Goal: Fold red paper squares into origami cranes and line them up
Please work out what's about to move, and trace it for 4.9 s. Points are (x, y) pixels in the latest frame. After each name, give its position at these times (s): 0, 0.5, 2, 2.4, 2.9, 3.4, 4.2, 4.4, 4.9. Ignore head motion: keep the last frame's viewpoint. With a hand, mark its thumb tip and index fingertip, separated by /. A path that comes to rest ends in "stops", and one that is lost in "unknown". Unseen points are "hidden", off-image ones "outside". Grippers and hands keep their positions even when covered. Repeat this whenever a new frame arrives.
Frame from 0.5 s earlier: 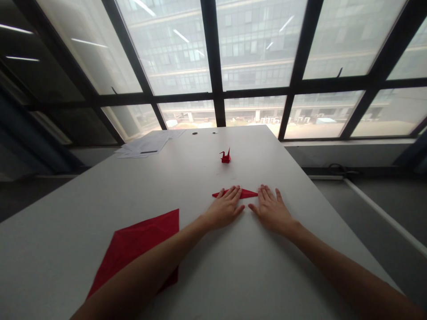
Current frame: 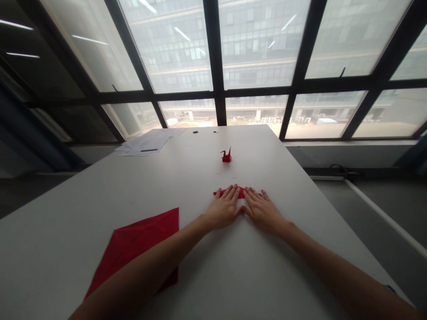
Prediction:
left hand: (245, 207)/(242, 190) (240, 201)/(242, 188) (240, 198)/(245, 190) (241, 198)/(245, 190) (241, 197)/(246, 189) (244, 202)/(247, 190) (240, 196)/(238, 185) (231, 188)/(228, 179) (243, 201)/(247, 193)
right hand: (242, 207)/(243, 191) (242, 205)/(242, 191) (250, 201)/(243, 190) (247, 218)/(246, 197) (255, 214)/(257, 197) (239, 220)/(244, 199) (238, 218)/(244, 198) (238, 218)/(243, 198) (253, 196)/(246, 196)

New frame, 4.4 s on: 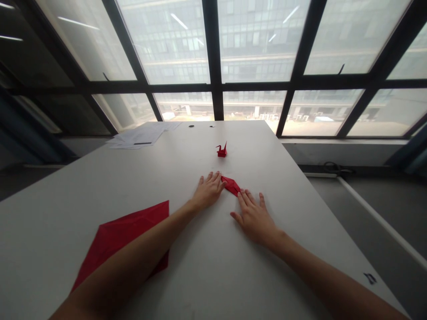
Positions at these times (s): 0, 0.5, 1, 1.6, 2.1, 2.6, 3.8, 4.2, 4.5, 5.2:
red origami paper, partly folded crane: (232, 186) (238, 190) (243, 194) (237, 180) (234, 182) (235, 184) (237, 184) (241, 180) stops
left hand: (225, 183)/(222, 174) (237, 195)/(241, 187) (242, 200)/(246, 192) (235, 181)/(234, 174) (235, 183)/(235, 188) (235, 186)/(233, 193) (234, 182)/(234, 190) (235, 184)/(232, 186) (238, 188)/(235, 187) (230, 184)/(230, 184)
right hand: (231, 212)/(237, 193) (246, 191)/(240, 191) (250, 181)/(251, 182) (241, 178)/(241, 177) (235, 181)/(233, 184) (235, 183)/(233, 185) (236, 181)/(234, 183) (241, 177)/(239, 177) stops

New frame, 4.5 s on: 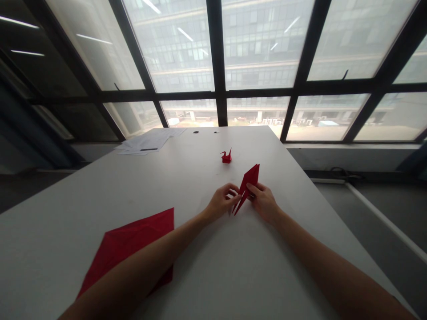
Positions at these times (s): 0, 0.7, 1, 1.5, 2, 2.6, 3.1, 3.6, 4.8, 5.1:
red origami paper, partly folded crane: (248, 187) (248, 185) (246, 188) (242, 189) (243, 189) (243, 193) (244, 198) (240, 192) (230, 184) (232, 182)
left hand: (244, 196)/(240, 194) (236, 191)/(235, 191) (237, 190)/(231, 183) (238, 191)/(236, 186) (241, 192)/(243, 189) (241, 191)/(243, 190) (245, 194)/(244, 197) (239, 188)/(240, 194) (232, 184)/(231, 185) (235, 187)/(234, 187)
right hand: (247, 184)/(246, 183) (246, 184)/(246, 183) (246, 186)/(244, 186) (242, 193)/(237, 191) (241, 193)/(238, 191) (242, 187)/(239, 189) (246, 185)/(246, 189) (242, 185)/(239, 188) (235, 201)/(237, 201) (246, 190)/(246, 192)

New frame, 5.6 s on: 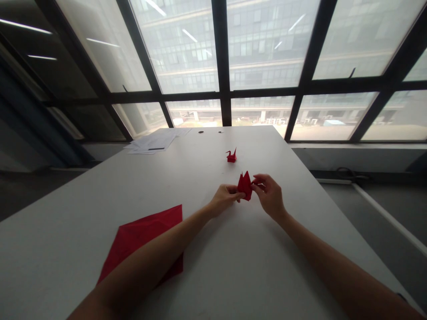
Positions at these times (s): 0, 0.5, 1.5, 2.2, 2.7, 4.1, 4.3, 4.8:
red origami paper, partly folded crane: (245, 188) (244, 186) (245, 189) (243, 182) (240, 185) (244, 194) (243, 195) (242, 197)
left hand: (247, 195)/(248, 194) (246, 193)/(246, 192) (246, 189)/(247, 193) (246, 188)/(245, 194) (241, 185)/(241, 190) (243, 187)/(243, 193) stops
right hand: (253, 185)/(255, 177) (255, 180)/(253, 182) (247, 187)/(248, 192) (245, 188)/(248, 197) (243, 192)/(248, 200) (246, 187)/(246, 194) (245, 188)/(246, 195) (244, 190)/(246, 198)

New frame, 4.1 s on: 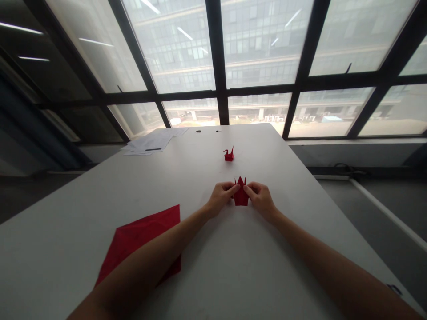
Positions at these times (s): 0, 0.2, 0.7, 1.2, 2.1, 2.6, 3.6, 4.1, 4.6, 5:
red origami paper, partly folded crane: (241, 193) (240, 193) (239, 196) (240, 194) (243, 193) (243, 191) (241, 191) (241, 192) (240, 185) (243, 181)
left hand: (240, 185)/(240, 191) (240, 186)/(240, 192) (241, 185)/(238, 193) (241, 185)/(240, 192) (237, 184)/(239, 180) (237, 185)/(236, 184) (235, 182)/(238, 186) (237, 184)/(237, 186) (240, 185)/(238, 189) (243, 188)/(244, 190)

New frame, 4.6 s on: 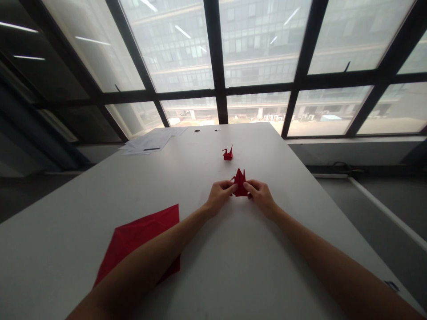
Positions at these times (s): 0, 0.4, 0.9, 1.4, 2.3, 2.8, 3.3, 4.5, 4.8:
left hand: (239, 184)/(238, 188) (242, 187)/(243, 189) (240, 186)/(241, 188) (237, 180)/(240, 190) (242, 186)/(241, 179) (241, 187)/(242, 186) (240, 187)/(240, 187) stops
right hand: (243, 184)/(240, 186) (246, 184)/(243, 184) (245, 184)/(249, 182) (249, 186)/(247, 186) (245, 185)/(250, 178) (242, 187)/(242, 186) stops

